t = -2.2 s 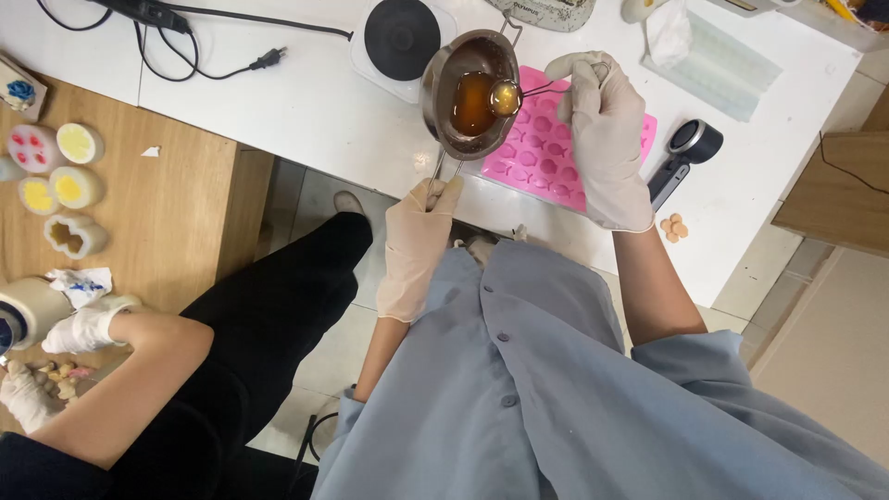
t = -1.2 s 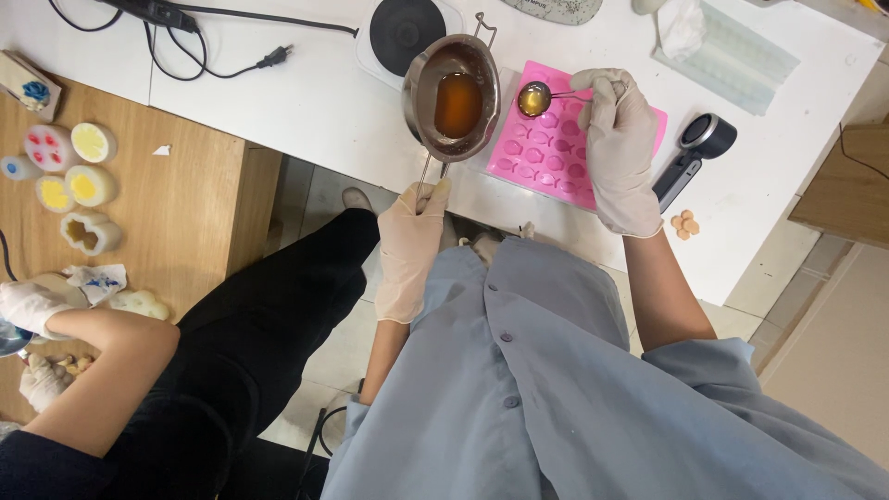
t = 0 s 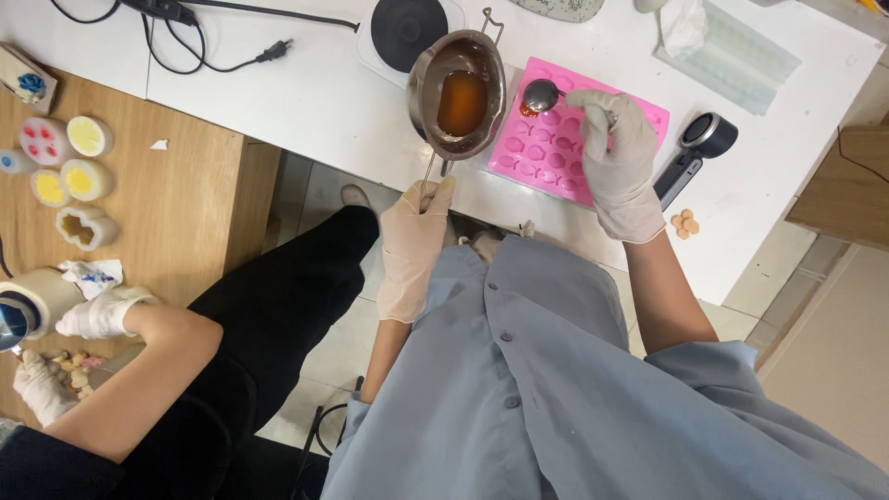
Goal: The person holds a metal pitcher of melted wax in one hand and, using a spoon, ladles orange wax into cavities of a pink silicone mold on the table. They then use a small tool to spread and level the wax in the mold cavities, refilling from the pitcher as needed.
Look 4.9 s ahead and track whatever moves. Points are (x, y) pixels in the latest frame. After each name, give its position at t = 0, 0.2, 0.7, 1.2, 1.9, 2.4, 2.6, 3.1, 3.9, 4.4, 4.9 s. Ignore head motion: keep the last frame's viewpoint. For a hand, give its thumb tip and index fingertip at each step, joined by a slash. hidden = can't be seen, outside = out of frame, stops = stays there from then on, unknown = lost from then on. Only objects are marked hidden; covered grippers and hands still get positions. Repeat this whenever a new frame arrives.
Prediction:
steel melting pitcher with wire handle: (457, 94) (463, 93) (497, 96) (510, 95) (486, 91) (451, 84) (451, 84) (454, 86) (454, 85) (482, 87) (523, 99)
small round metal spoon: (543, 94) (546, 88) (530, 82) (527, 93) (539, 98) (559, 108) (562, 109) (565, 105) (566, 105) (562, 88) (549, 92)
left hand: (450, 183)/(444, 194) (455, 183)/(450, 195) (481, 188)/(478, 201) (488, 193)/(480, 202) (472, 185)/(465, 201) (445, 175)/(442, 190) (446, 175)/(442, 190) (448, 177)/(444, 192) (447, 179)/(444, 190) (469, 184)/(459, 196) (495, 193)/(487, 205)
right hand: (593, 105)/(578, 101) (624, 82)/(597, 85) (586, 79)/(568, 84) (582, 87)/(566, 86) (617, 78)/(591, 85) (632, 96)/(610, 102) (630, 99)/(608, 104) (624, 100)/(606, 104) (595, 125)/(587, 122) (654, 83)/(628, 86) (596, 95)/(583, 91)

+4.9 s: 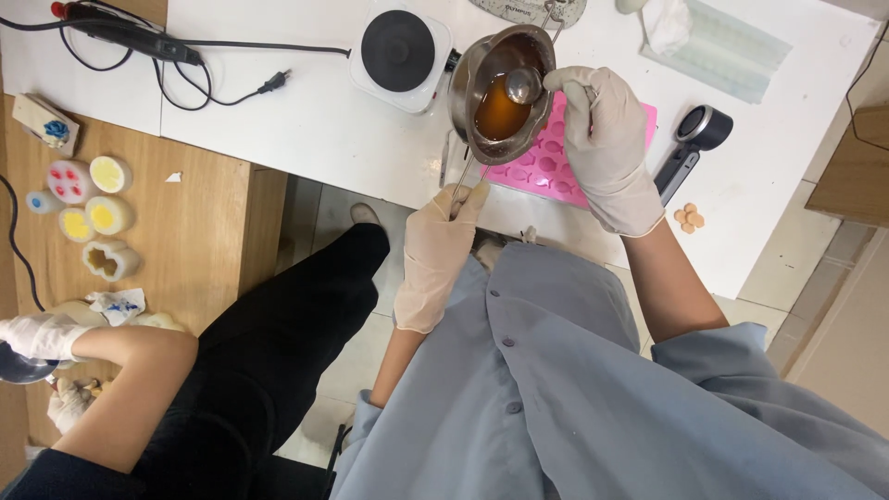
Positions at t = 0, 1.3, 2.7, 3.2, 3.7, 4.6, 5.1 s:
steel melting pitcher with wire handle: (501, 94) (500, 92) (465, 86) (464, 84) (465, 86) (519, 95) (546, 98)
small round metal spoon: (525, 85) (559, 107) (575, 111) (575, 108) (575, 108) (562, 88) (564, 96)
left hand: (482, 191)/(477, 203) (484, 184)/(483, 199) (458, 180)/(450, 193) (457, 179)/(449, 190) (458, 181)/(451, 192) (495, 190)/(489, 202) (517, 193)/(508, 198)
right hand: (572, 83)/(559, 80) (641, 84)/(613, 96) (638, 103)/(617, 112) (628, 115)/(610, 114) (609, 126)/(602, 124) (632, 85)/(607, 89) (617, 99)/(600, 99)

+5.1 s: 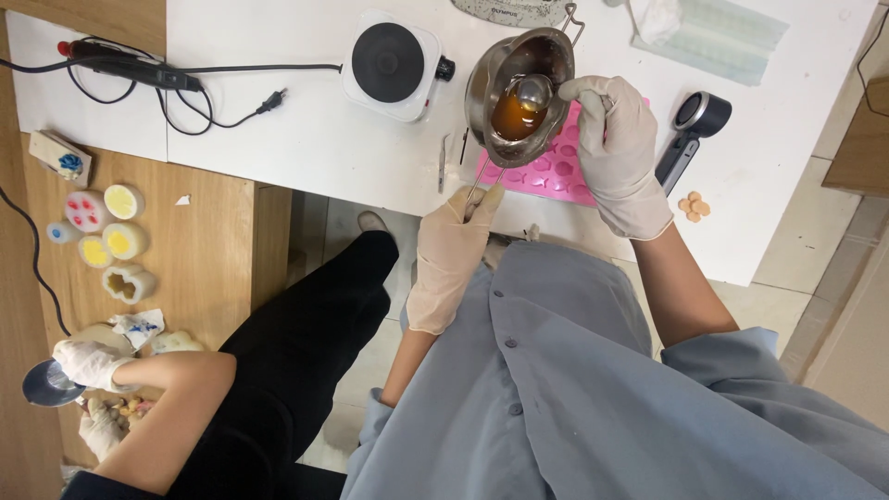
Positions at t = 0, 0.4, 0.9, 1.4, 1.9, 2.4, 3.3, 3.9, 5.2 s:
steel melting pitcher with wire handle: (518, 96) (520, 96) (492, 96) (479, 95) (481, 93) (491, 93) (584, 97) (593, 103) (499, 71)
small round metal spoon: (536, 92) (541, 102) (579, 115) (586, 118) (587, 119) (592, 119) (609, 93) (620, 115) (592, 105)
left hand: (499, 192)/(493, 198) (500, 192)/(494, 198) (480, 188)/(477, 199) (471, 189)/(464, 198) (471, 188)/(468, 195) (480, 189)/(476, 198) (553, 196)/(543, 195) (571, 200)/(560, 201) (489, 166)/(480, 183)
right hand: (589, 90)/(572, 91) (614, 77)/(593, 89) (660, 99)/(641, 108) (649, 113)/(629, 121) (623, 136)/(612, 136) (632, 136)/(623, 134) (656, 99)/(649, 96) (703, 83)/(672, 96) (643, 109)/(628, 109)

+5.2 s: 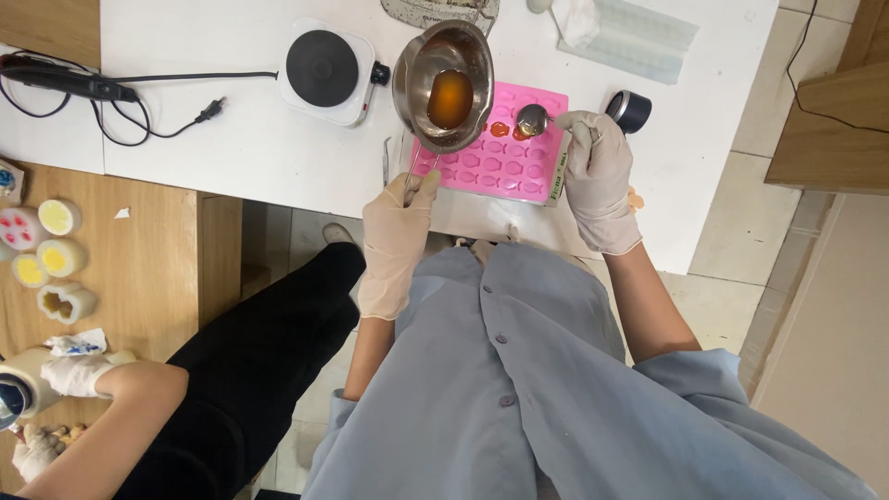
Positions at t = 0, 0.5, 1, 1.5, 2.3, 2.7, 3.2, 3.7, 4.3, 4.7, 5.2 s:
steel melting pitcher with wire handle: (443, 86) (447, 83) (469, 92) (487, 95) (455, 87) (457, 89) (463, 89) (487, 92) (468, 89) (459, 83) (467, 85)
small round metal spoon: (533, 119) (534, 121) (522, 94) (502, 106) (530, 116) (528, 117) (531, 111) (501, 103) (529, 115) (533, 119) (538, 116)
left hand: (437, 177)/(430, 194) (439, 176)/(434, 190) (454, 182)/(446, 191) (466, 186)/(457, 193) (444, 176)/(435, 188) (446, 177)/(438, 186) (450, 177)/(441, 187) (468, 181)/(455, 190) (453, 177)/(442, 190) stops
right hand: (580, 124)/(567, 124) (561, 141)/(553, 137) (587, 89)/(566, 96) (554, 94)/(539, 94) (573, 122)/(559, 123) (551, 142)/(542, 135) (589, 114)/(570, 118) (544, 99)/(533, 99) (592, 101)/(572, 110) (562, 135)/(553, 133) (590, 121)/(571, 123)

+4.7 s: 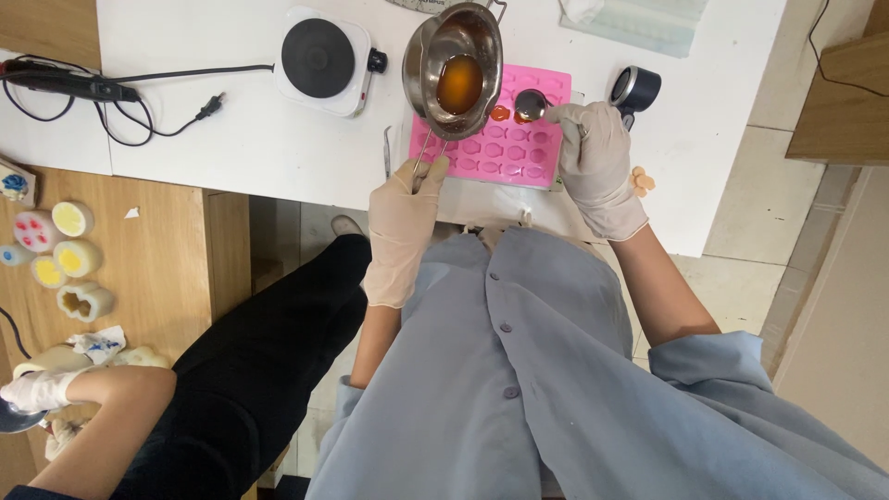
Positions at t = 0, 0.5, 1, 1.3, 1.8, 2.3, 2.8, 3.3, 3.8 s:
steel melting pitcher with wire handle: (453, 71) (461, 73) (496, 76) (506, 80) (496, 78) (465, 70) stops
small round metal spoon: (532, 104) (537, 101) (515, 74) (512, 91) (530, 96) (545, 114) stops
left hand: (446, 166)/(437, 176) (450, 165)/(440, 177) (475, 171)/(464, 176) (481, 175)/(469, 171) (475, 170)/(464, 167) (455, 164)/(444, 174) stops
right hand: (563, 119)/(554, 117) (592, 103)/(572, 106) (572, 64)/(557, 66) (574, 69)/(558, 74) (609, 72)/(588, 82) (614, 99)/(593, 109) (605, 103)/(588, 109) (594, 116)/(579, 118) (584, 124)/(576, 123)

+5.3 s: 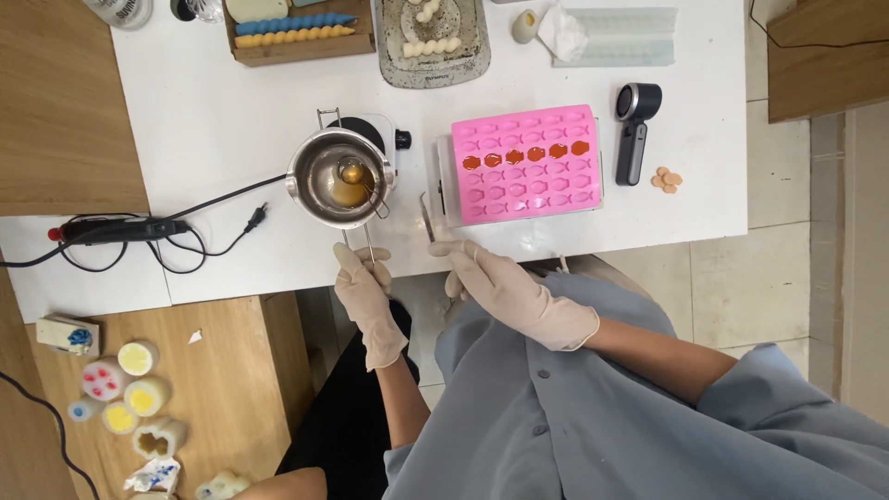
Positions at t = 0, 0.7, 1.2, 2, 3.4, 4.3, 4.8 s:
steel melting pitcher with wire handle: (340, 178) (323, 142) (329, 147) (348, 146) stops
left hand: (339, 246)/(386, 257) (319, 207)/(364, 219) (329, 215)/(374, 224) (417, 255)/(415, 255) (418, 174)/(414, 167) (439, 211)/(433, 202) (349, 160)/(346, 153)
right hand: (457, 261)/(434, 253) (425, 269)/(419, 269) (419, 284)/(408, 277) (468, 297)/(456, 290) (518, 288)/(504, 282) (525, 294)/(511, 283) (530, 301)/(519, 288)

